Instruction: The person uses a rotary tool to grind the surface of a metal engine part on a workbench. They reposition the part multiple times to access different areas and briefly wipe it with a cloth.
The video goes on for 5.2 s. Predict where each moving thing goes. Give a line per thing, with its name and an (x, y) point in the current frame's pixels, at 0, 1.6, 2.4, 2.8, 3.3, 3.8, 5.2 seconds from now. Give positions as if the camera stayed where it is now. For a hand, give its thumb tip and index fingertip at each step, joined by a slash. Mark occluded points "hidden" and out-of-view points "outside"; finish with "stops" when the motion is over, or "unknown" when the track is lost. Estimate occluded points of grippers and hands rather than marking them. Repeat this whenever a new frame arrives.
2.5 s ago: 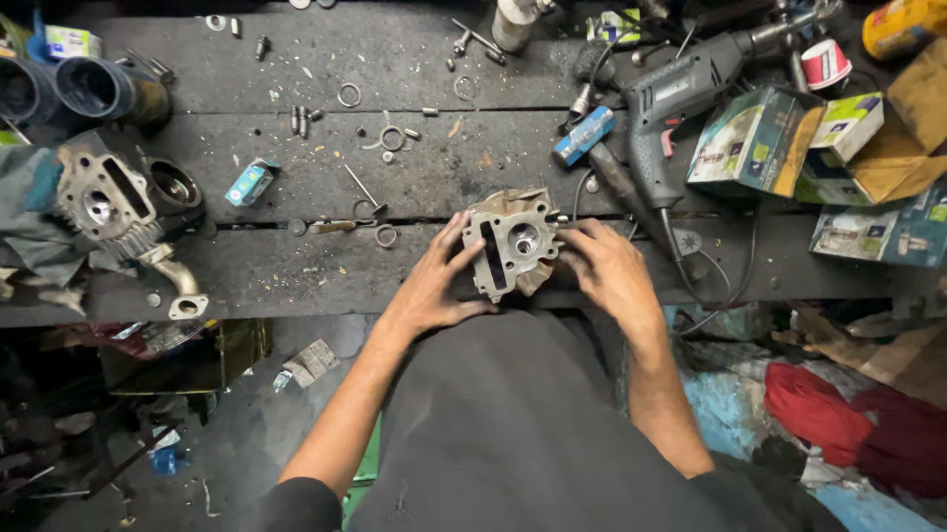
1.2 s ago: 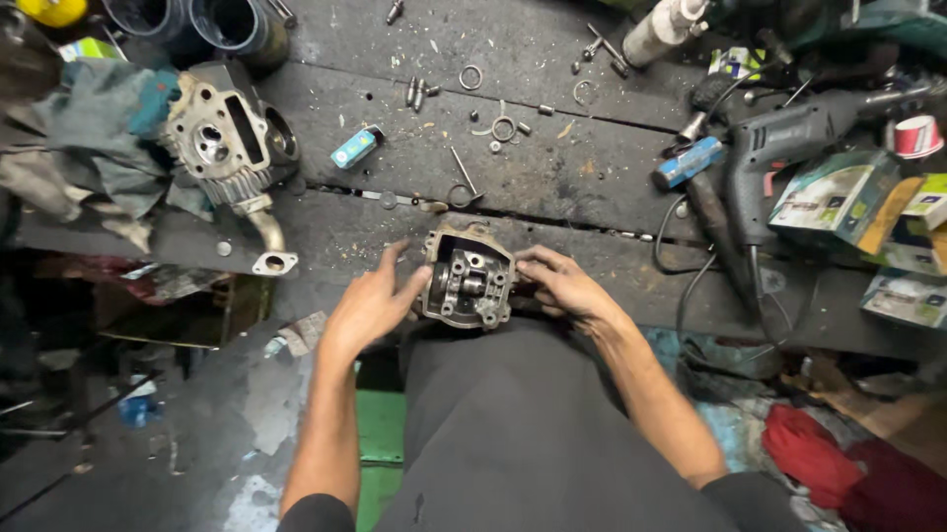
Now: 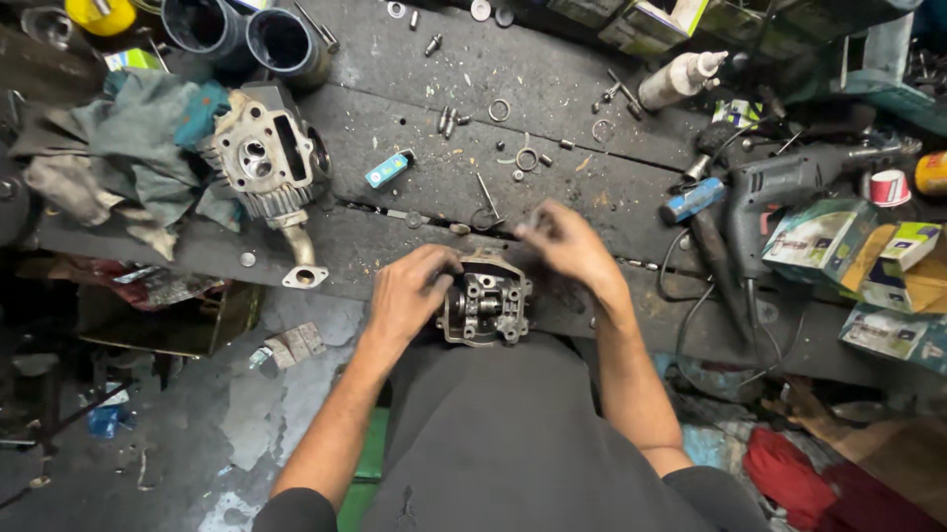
small brown-handled screwdriver: (456, 228) (302, 20) (360, 24) stops
thin metal ring: (482, 220) (482, 220) (482, 220) (482, 220) (467, 185) (622, 167) (622, 167)
shiny metal ring: (480, 193) (480, 193) (480, 193) (476, 185) (545, 162) (611, 140) (611, 140)
left hand: (453, 275)/(456, 261) (298, 23)/outside (420, 267)/(408, 244) (427, 328)/(410, 308) (424, 360)/(411, 342) (403, 351)/(393, 337) (454, 245)/(465, 235)
right hand: (521, 227)/(534, 226) (551, 264)/(547, 255) (504, 230)/(509, 204) (483, 209)/(484, 193) (470, 189)/(480, 161) (664, 157)/(680, 143) (608, 230)/(619, 229)

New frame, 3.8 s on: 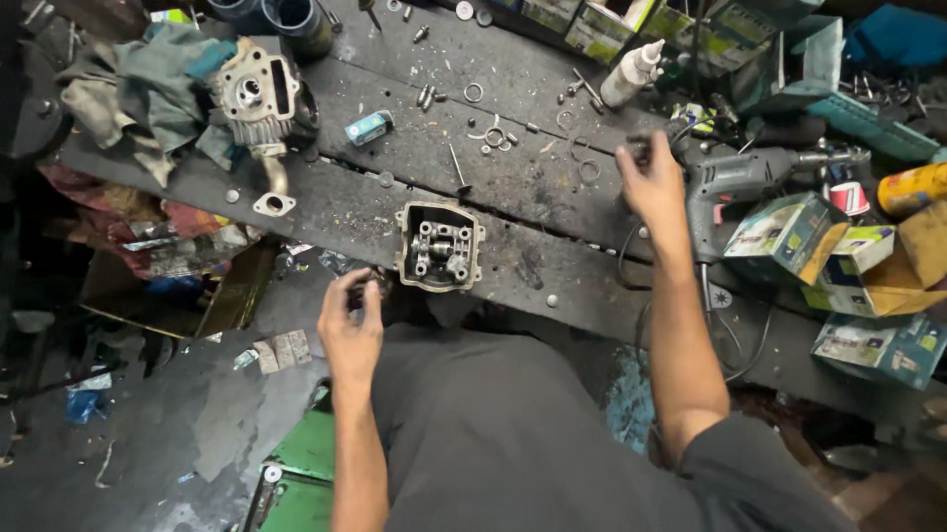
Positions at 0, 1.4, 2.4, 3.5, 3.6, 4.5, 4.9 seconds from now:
metal cylinder head with camshaft: (441, 245) (455, 241) (440, 222) (454, 221) stops
gray electric drill: (740, 173) (740, 173) (821, 362) (572, 271) (574, 265) (613, 306) (587, 282)
left hand: (373, 285)/(366, 271) (434, 211)/(443, 201) (434, 288)/(423, 194) (445, 199)/(459, 189) stops
right hand: (619, 149)/(634, 139) (568, 203)/(577, 203) (855, 363)/(850, 336) (620, 332)/(599, 259) (625, 321)/(599, 250) (665, 365)/(641, 285) (633, 339)/(612, 269)

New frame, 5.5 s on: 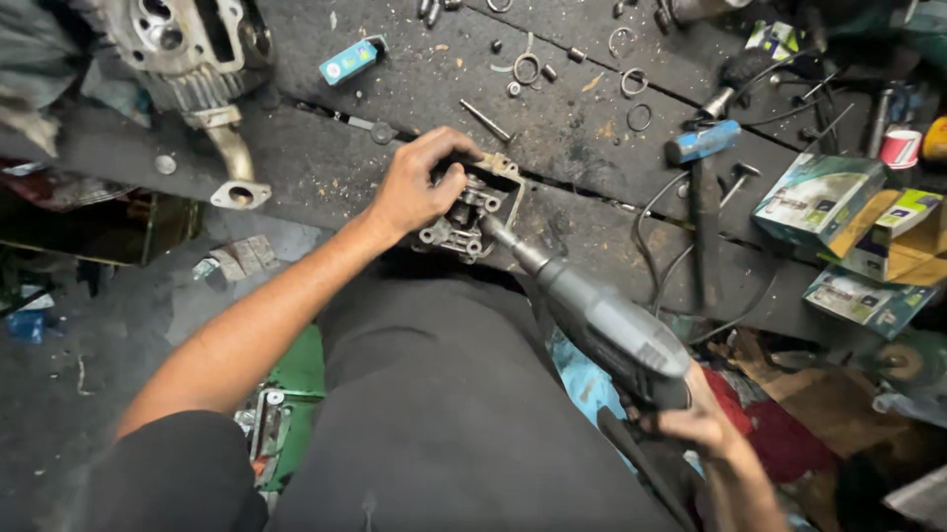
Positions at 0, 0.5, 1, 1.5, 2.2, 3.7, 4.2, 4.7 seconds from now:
metal cylinder head with camshaft: (472, 207) (469, 214) (476, 211) (477, 213) (477, 222) (469, 230) (482, 228) (523, 235)
gray electric drill: (614, 328) (750, 244) (830, 172) (834, 144) (808, 151) stops
gray-green and teal cloth: (44, 52) (44, 52) (44, 52) (44, 52) (44, 52) outside hidden (519, 295)
left hand: (459, 167)/(472, 151) (463, 170)/(474, 162) (473, 165)/(483, 157) (474, 166)/(484, 160) (488, 214)/(461, 166) outside outside (419, 295)/(420, 275)
right hand: (663, 421)/(627, 334) (684, 313)/(774, 280) (754, 205)/(882, 173) (732, 168)/(857, 130) (716, 177)/(764, 142) (566, 182)/(581, 166) (543, 214)/(528, 204) (474, 268)/(459, 209)

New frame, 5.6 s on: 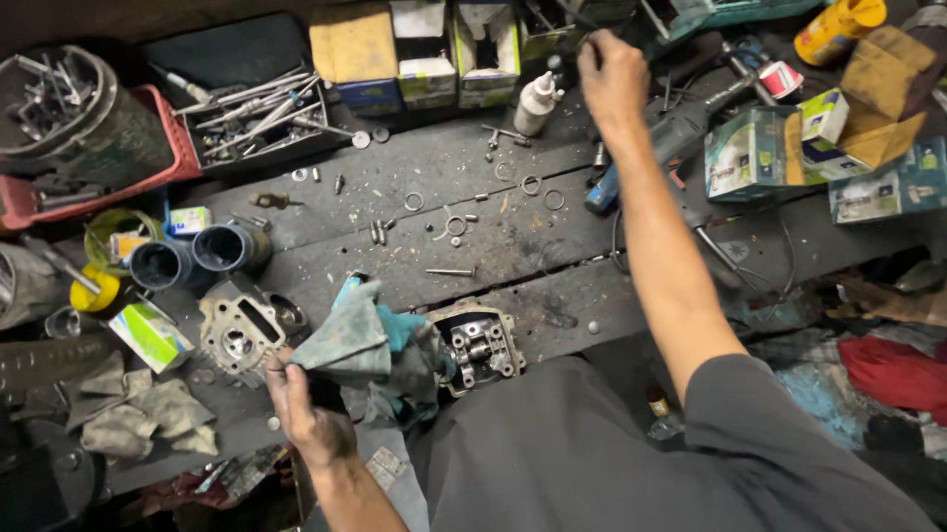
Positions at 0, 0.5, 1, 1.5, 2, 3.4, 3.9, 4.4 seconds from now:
gray-green and teal cloth: (377, 352) (381, 362) (357, 354) (376, 329) (388, 327) (370, 332) stops
long green-handled screwdriver: hidden (618, 77) (761, 19) (491, 280) (484, 295) (564, 277) (488, 277) (480, 275)
left hand: (291, 369)/(291, 345) (308, 368)/(311, 351) (262, 370)/(273, 348) (413, 376)/(412, 360) (450, 359)/(455, 326) (456, 339)/(462, 329) (445, 323)/(441, 315) (453, 339)/(449, 328)
right hand: (586, 45)/(590, 38) (544, 65)/(558, 57) (896, 32)/outside (471, 297)/(471, 277) (475, 312)/(476, 294) (537, 268)/(528, 259) (465, 272)/(460, 261) (456, 279)/(453, 271)

